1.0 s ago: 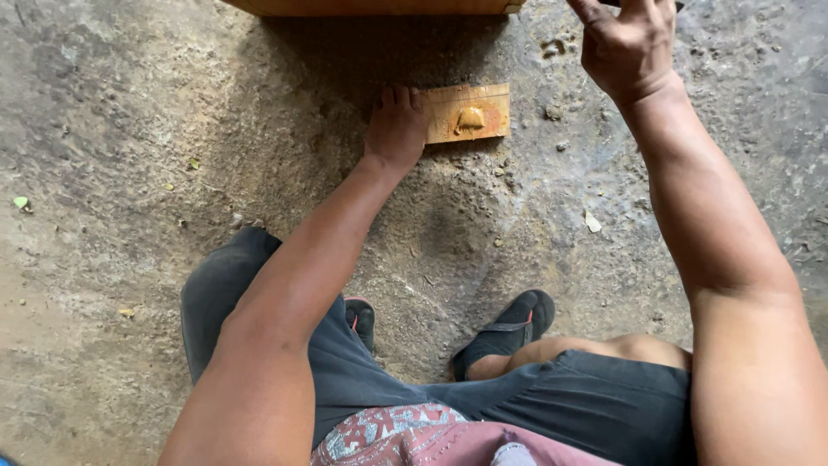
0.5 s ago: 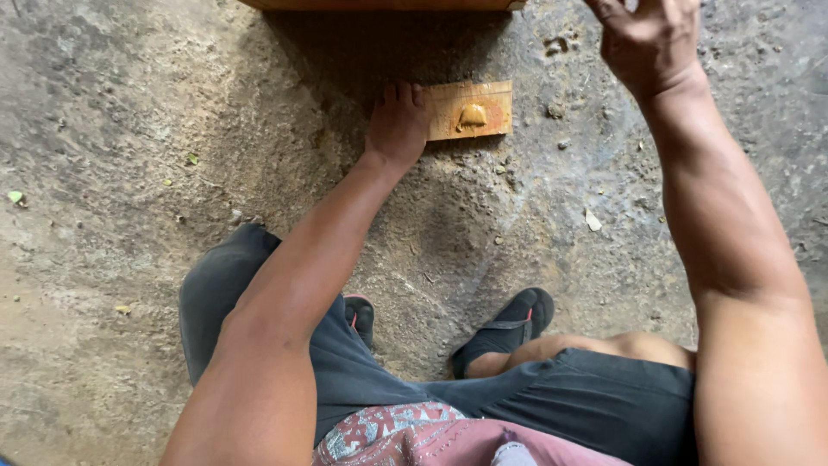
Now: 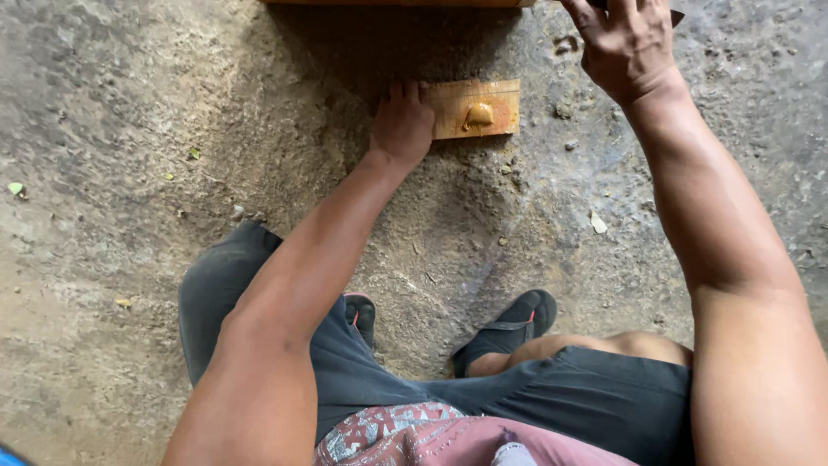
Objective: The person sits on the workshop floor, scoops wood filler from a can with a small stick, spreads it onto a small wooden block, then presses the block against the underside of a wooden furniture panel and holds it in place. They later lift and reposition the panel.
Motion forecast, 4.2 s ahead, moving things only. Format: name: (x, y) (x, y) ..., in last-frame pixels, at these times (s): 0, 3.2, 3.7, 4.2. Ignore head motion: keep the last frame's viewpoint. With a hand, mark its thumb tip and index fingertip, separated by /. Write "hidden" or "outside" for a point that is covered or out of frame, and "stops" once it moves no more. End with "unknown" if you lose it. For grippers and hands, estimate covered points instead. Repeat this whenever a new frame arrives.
right hand: (614, 9)/outside (628, 19)/outside unknown

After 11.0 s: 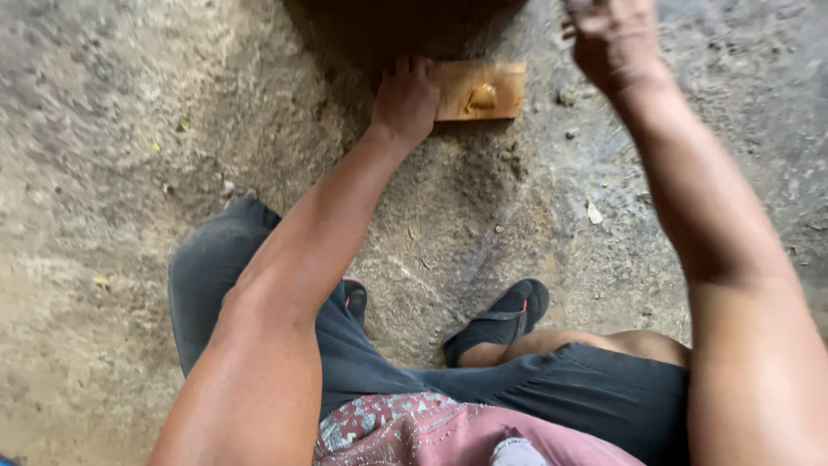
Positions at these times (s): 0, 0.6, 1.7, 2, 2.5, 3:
right hand: (586, 11)/outside outside unknown

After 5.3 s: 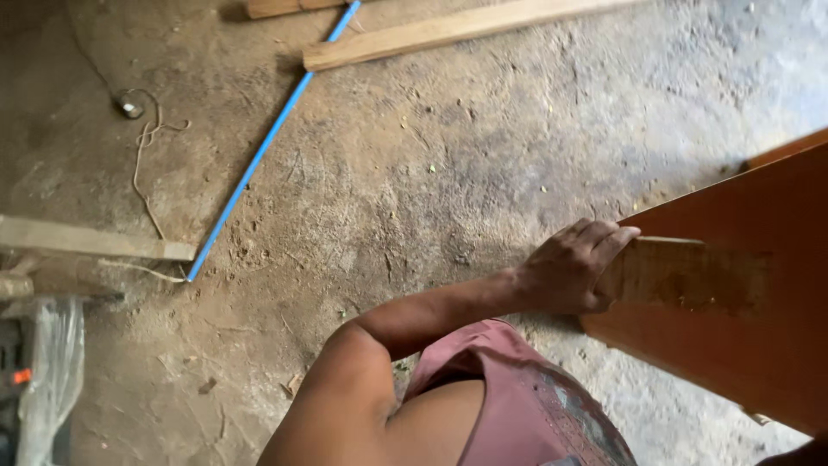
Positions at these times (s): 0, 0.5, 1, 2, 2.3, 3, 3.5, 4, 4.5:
small wooden board with filler: (679, 274) (713, 420) (730, 441) (738, 411) (737, 415) (709, 408) (720, 414) (719, 412) (702, 409)
left hand: (609, 290)/(630, 227) (636, 439)/(640, 374) (649, 455)/(671, 390) (657, 429)/(676, 354) (654, 431)/(679, 358) (642, 427)/(669, 364) (646, 430)/(676, 368) (645, 430)/(675, 366) (634, 425)/(664, 363)

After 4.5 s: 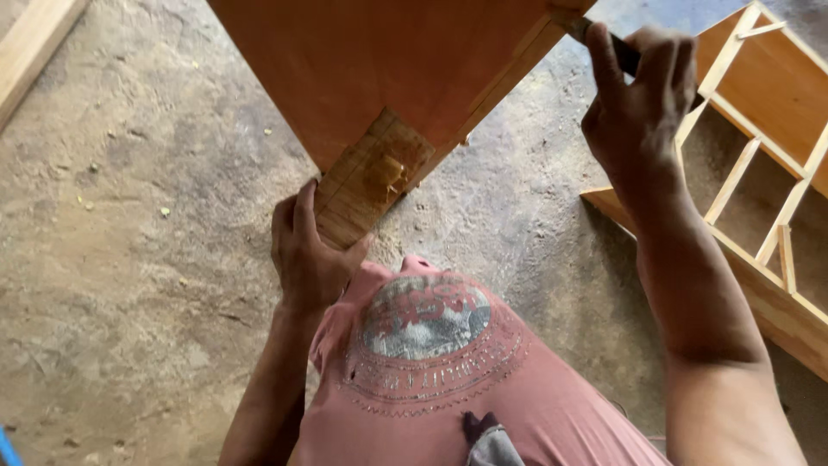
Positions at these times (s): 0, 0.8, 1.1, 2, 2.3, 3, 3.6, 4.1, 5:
small wooden board with filler: (371, 179) (386, 166) (394, 165) (360, 160) (366, 157) (377, 161) (364, 161) (363, 163) (378, 152)
black-handled putty knife: (594, 35) (537, 86) (474, 178) (548, 57) (544, 55) (548, 62) (554, 62) (556, 75) (476, 144)
left hand: (364, 234)/(311, 178) (372, 223)/(323, 168) (378, 222)/(331, 166) (361, 219)/(298, 168) (362, 220)/(300, 165) (370, 222)/(313, 166) (363, 219)/(303, 168) (361, 221)/(302, 169) (367, 210)/(311, 160)
right hand: (625, 67)/(589, 37) (563, 85)/(541, 76) (499, 187)/(484, 180) (549, 86)/(549, 67) (550, 66)/(552, 50) (548, 66)/(551, 50) (582, 70)/(544, 52) (589, 75)/(554, 63) (489, 147)/(475, 140)

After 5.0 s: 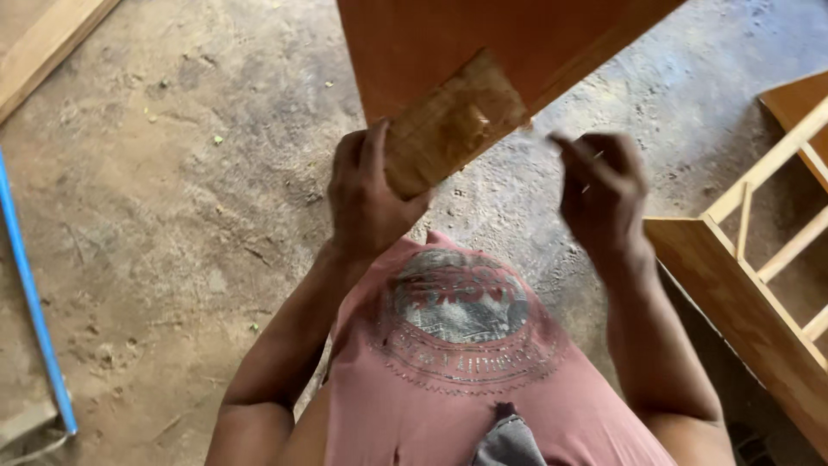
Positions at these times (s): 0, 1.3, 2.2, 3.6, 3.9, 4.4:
small wooden board with filler: (453, 126) (410, 140) (400, 134) (390, 146) (395, 141) (395, 153)
black-handled putty knife: (559, 141) (626, 96) hidden (570, 69) (585, 69) (612, 70)
left hand: (424, 184)/(383, 117) (396, 200)/(348, 135) (403, 189)/(341, 138) (398, 209)/(332, 166) (400, 203)/(334, 159) (391, 212)/(333, 161)
right hand: (572, 147)/(559, 136) (629, 106)/(634, 93) (592, 79)/(577, 62) (587, 102)/(577, 82) (597, 102)/(593, 107) (624, 95)/(618, 75)

